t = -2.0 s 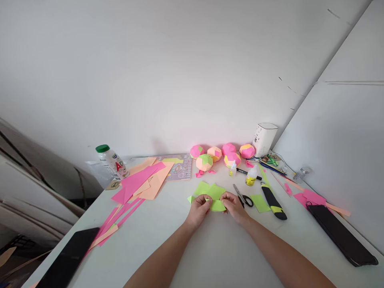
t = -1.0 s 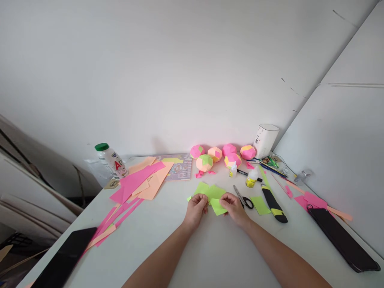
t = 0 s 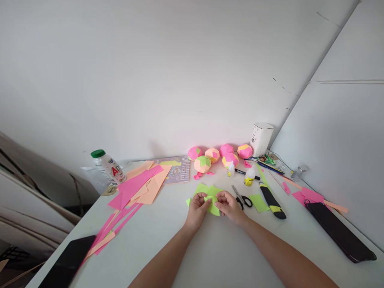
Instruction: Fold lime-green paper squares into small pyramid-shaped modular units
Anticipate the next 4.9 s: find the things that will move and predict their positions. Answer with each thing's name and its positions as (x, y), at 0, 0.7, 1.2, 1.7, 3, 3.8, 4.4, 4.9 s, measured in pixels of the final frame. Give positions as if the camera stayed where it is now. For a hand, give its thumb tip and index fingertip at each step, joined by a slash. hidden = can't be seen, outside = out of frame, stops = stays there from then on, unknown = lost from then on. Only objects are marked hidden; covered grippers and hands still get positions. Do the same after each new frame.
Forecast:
left hand: (211, 198)/(207, 196) (214, 203)/(211, 194) (214, 203)/(214, 196) (215, 205)/(214, 194) (216, 202)/(220, 201) stops
right hand: (215, 202)/(216, 198) (215, 202)/(221, 206) (216, 203)/(222, 207) (216, 202)/(221, 207) (217, 201)/(217, 198) (217, 200)/(219, 203) (216, 201)/(221, 203) (217, 202)/(218, 201)

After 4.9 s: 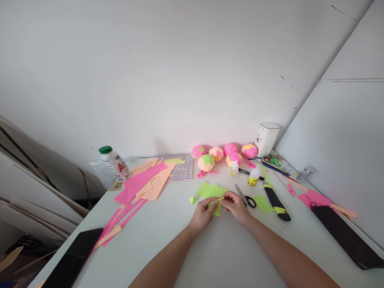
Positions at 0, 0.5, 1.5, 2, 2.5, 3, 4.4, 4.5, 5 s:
left hand: (218, 201)/(222, 199) (218, 201)/(222, 199) (219, 201)/(219, 204) (220, 202)/(219, 204) (218, 201)/(219, 205) (217, 200)/(218, 204) (217, 202)/(216, 205) stops

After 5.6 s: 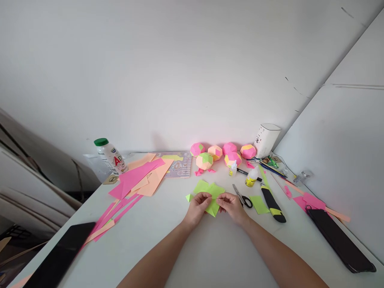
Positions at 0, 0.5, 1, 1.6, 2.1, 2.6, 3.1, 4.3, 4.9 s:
left hand: (212, 197)/(211, 199) (215, 203)/(212, 207) (212, 197)/(210, 202) (210, 194)/(212, 195) (214, 200)/(214, 192) (215, 200)/(215, 194) (215, 202)/(214, 195) (212, 196)/(209, 202) (214, 201)/(211, 195)
right hand: (217, 201)/(217, 201) (216, 204)/(217, 206) (225, 192)/(226, 196) (220, 194)/(222, 199) (218, 196)/(219, 199) (218, 198)/(219, 200) (218, 199)/(218, 199) (219, 200)/(222, 205) (221, 194)/(217, 194)

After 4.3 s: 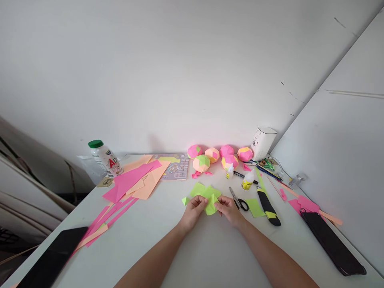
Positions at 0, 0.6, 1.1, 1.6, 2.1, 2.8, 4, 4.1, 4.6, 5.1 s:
left hand: (207, 200)/(205, 205) (210, 205)/(207, 198) (210, 205)/(209, 196) (209, 205)/(208, 191) (210, 205)/(207, 192) (210, 205)/(208, 193) (211, 206)/(209, 196) stops
right hand: (214, 204)/(218, 208) (217, 198)/(213, 197) (214, 204)/(213, 200) (213, 203)/(211, 200) (213, 204)/(212, 200) (213, 204)/(212, 200) (213, 204)/(211, 199) (213, 204)/(211, 199) (212, 205)/(212, 202) (213, 203)/(215, 205)

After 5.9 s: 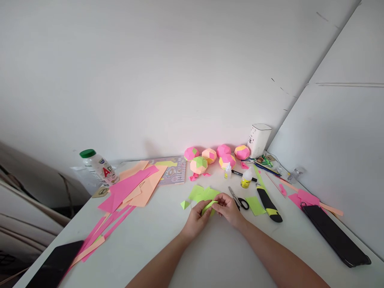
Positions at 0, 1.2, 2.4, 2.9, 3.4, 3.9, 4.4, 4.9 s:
left hand: (212, 207)/(215, 201) (210, 207)/(210, 201) (211, 208)/(213, 207) (211, 208)/(213, 206) (210, 208)/(211, 205) (210, 205)/(210, 204) (210, 206)/(210, 205) (210, 205)/(211, 208)
right hand: (213, 205)/(215, 202) (213, 203)/(215, 205) (213, 203)/(213, 205) (214, 203)/(213, 205) (214, 203)/(215, 205) (218, 197)/(218, 202) (213, 202)/(214, 204) (212, 204)/(213, 205)

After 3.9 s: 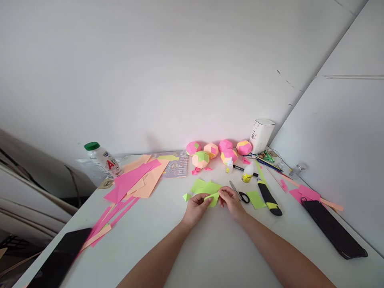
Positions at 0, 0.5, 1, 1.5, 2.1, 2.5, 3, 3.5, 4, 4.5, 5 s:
left hand: (211, 198)/(212, 197) (211, 199)/(212, 199) (211, 199)/(212, 201) (211, 198)/(210, 202) (204, 194)/(203, 198) (210, 199)/(210, 203) (206, 197)/(205, 200) (210, 200)/(208, 204) (210, 198)/(207, 202) (208, 194)/(207, 197) (207, 195)/(206, 196)
right hand: (219, 191)/(219, 195) (215, 196)/(215, 197) (214, 197)/(214, 198) (214, 197)/(214, 199) (215, 195)/(215, 197) (213, 200)/(212, 200) (219, 196)/(220, 198) (213, 199)/(214, 202) (214, 200)/(216, 201) (218, 191)/(219, 194) (217, 192)/(219, 195)

